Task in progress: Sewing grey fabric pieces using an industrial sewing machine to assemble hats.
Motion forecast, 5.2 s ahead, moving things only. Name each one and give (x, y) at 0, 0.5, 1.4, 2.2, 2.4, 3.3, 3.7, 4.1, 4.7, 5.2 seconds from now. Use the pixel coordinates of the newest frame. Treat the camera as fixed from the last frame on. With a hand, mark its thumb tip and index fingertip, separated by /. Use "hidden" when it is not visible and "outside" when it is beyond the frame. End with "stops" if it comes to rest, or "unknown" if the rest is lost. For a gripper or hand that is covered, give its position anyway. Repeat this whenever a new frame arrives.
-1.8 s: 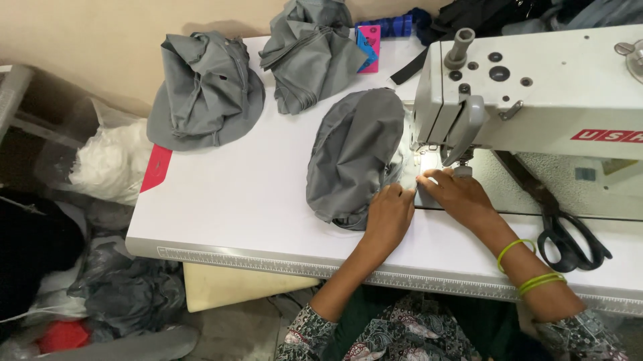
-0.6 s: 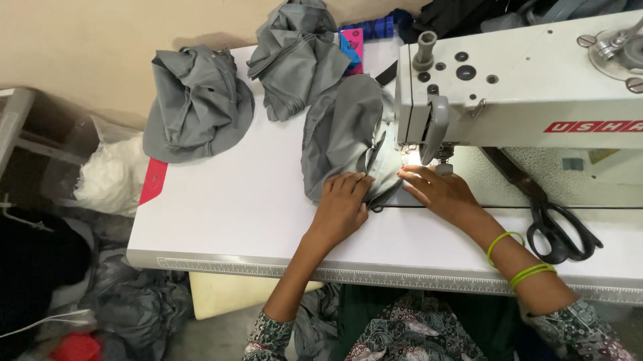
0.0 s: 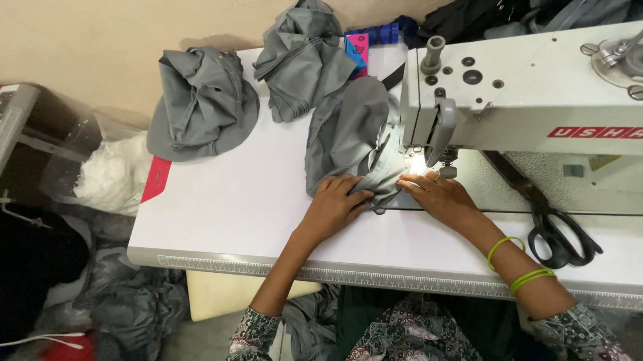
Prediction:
left hand: (365, 206)/(368, 194) (351, 215)/(353, 207) (357, 217)/(360, 207) (373, 205)/(373, 198) (373, 204)/(372, 198) (375, 203)/(372, 200) (383, 196)/(382, 195) (388, 191)/(388, 188) (379, 190)/(384, 178) (392, 195)/(391, 176)

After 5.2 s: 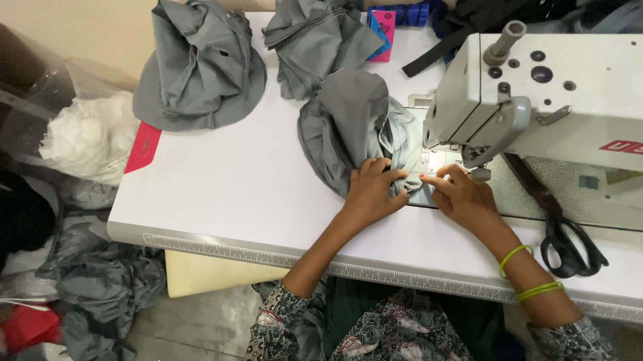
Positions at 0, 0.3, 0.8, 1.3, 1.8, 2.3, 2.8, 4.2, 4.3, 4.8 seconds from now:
left hand: (403, 195)/(403, 175) (408, 193)/(406, 172) (394, 170)/(398, 152) (400, 163)/(396, 154) (394, 161)/(403, 148) (395, 161)/(417, 152) (395, 152)/(413, 147) (388, 140)/(398, 123) (386, 138)/(395, 118) (383, 129)/(384, 105)
right hand: (435, 194)/(423, 182) (433, 190)/(426, 178) (427, 200)/(411, 187) (426, 201)/(412, 188) (433, 197)/(415, 186) (435, 194)/(418, 181) (435, 194)/(419, 178) (423, 190)/(425, 175) (422, 191)/(424, 175) (422, 202)/(423, 183)

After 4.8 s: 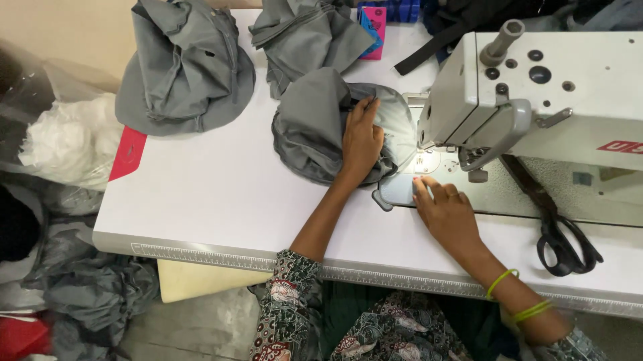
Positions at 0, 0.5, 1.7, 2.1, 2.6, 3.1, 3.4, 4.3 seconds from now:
grey fabric hat: (340, 127) (336, 127) (251, 201) (251, 200) (250, 200) (159, 236) (167, 224) (210, 218)
large black scissors: (549, 213) (549, 213) (550, 222) (520, 257) (384, 277) (465, 274) (435, 284) (332, 279)
left hand: (376, 126)/(376, 100) (374, 123)/(378, 101) (291, 201)/(288, 179) (291, 197)/(290, 178) (288, 194)/(286, 176) (196, 231)/(197, 211) (200, 221)/(202, 202) (237, 218)/(244, 199)
right hand: (416, 199)/(418, 180) (416, 220)/(416, 203) (562, 270)/(577, 252) (536, 292)/(529, 281) (427, 279)/(408, 315) (499, 296)/(479, 306) (483, 302)/(443, 303) (365, 287)/(349, 317)

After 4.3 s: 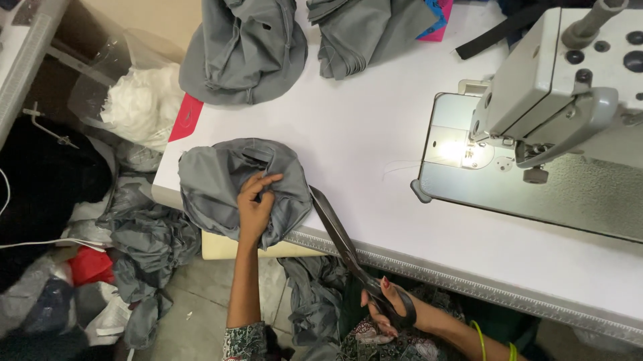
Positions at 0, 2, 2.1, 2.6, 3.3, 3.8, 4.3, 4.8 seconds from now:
large black scissors: (354, 265) (637, 205) outside outside outside outside outside outside
oval grey fabric piece: hidden hidden hidden hidden hidden (446, 212) (368, 134) (368, 134)
left hand: (269, 194)/(277, 176) (442, 204)/(426, 159) (504, 274)/(516, 224) (572, 189)/(570, 147) (571, 169)/(583, 155) (410, 182)/(417, 176) (336, 135)/(293, 96) (340, 171)/(316, 150)
right hand: (386, 278)/(367, 304) outside outside outside outside outside (481, 244)/(501, 216) (516, 238)/(557, 208)

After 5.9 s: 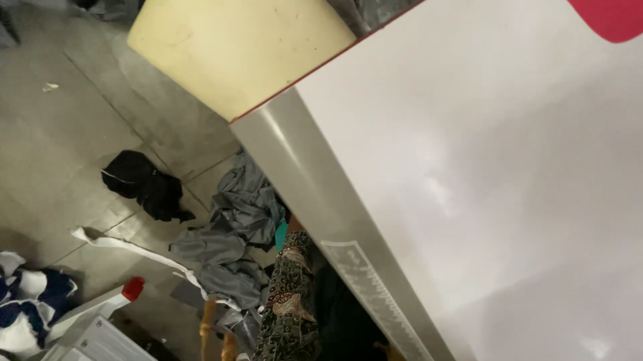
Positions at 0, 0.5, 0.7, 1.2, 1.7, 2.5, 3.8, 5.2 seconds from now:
oval grey fabric piece: (345, 172) (345, 172) (345, 172) (345, 172) (345, 172) (336, 193) (349, 228) (341, 220)
oval grey fabric piece: hidden hidden hidden (341, 332) (507, 180) hidden hidden hidden
left hand: (333, 196)/(328, 189) (333, 246)/(328, 237) (333, 263)/(328, 253) (345, 334)/(350, 331) (388, 307)/(397, 281) (326, 202)/(318, 195) (357, 196)/(352, 196) (358, 247)/(360, 232)

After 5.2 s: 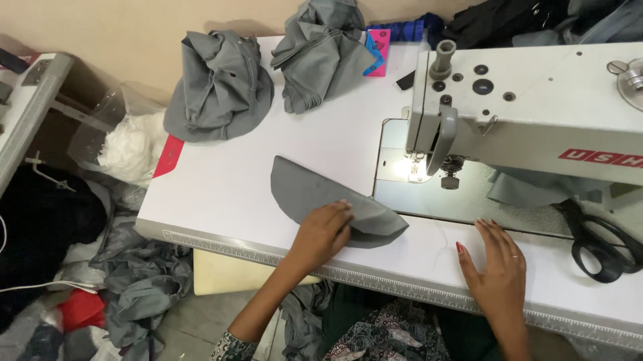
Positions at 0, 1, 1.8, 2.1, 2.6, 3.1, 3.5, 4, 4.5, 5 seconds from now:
oval grey fabric piece: (332, 204) (310, 193) (308, 191) (312, 195) stops
crumpled grey hat side panel: (221, 79) (221, 79) (221, 79) (221, 79) (210, 60) (256, 145) (341, 282) (372, 327) (385, 348) (296, 316)
left hand: (349, 231)/(351, 216) (305, 201)/(289, 175) (319, 176)/(293, 145) (311, 108)/(297, 82) (199, 72)/(188, 57) (156, 109)/(148, 74) (271, 220)/(279, 201) (321, 237)/(309, 201) (375, 328)/(399, 308) (298, 280)/(302, 268)
right hand: (461, 249)/(481, 224) (460, 250)/(477, 226) (438, 273)/(446, 238) (446, 264)/(452, 244) (452, 255)/(460, 236) (463, 251)/(445, 231) (416, 286)/(390, 279) (421, 333)/(411, 322) (414, 348)/(426, 349) (361, 314)/(362, 308)

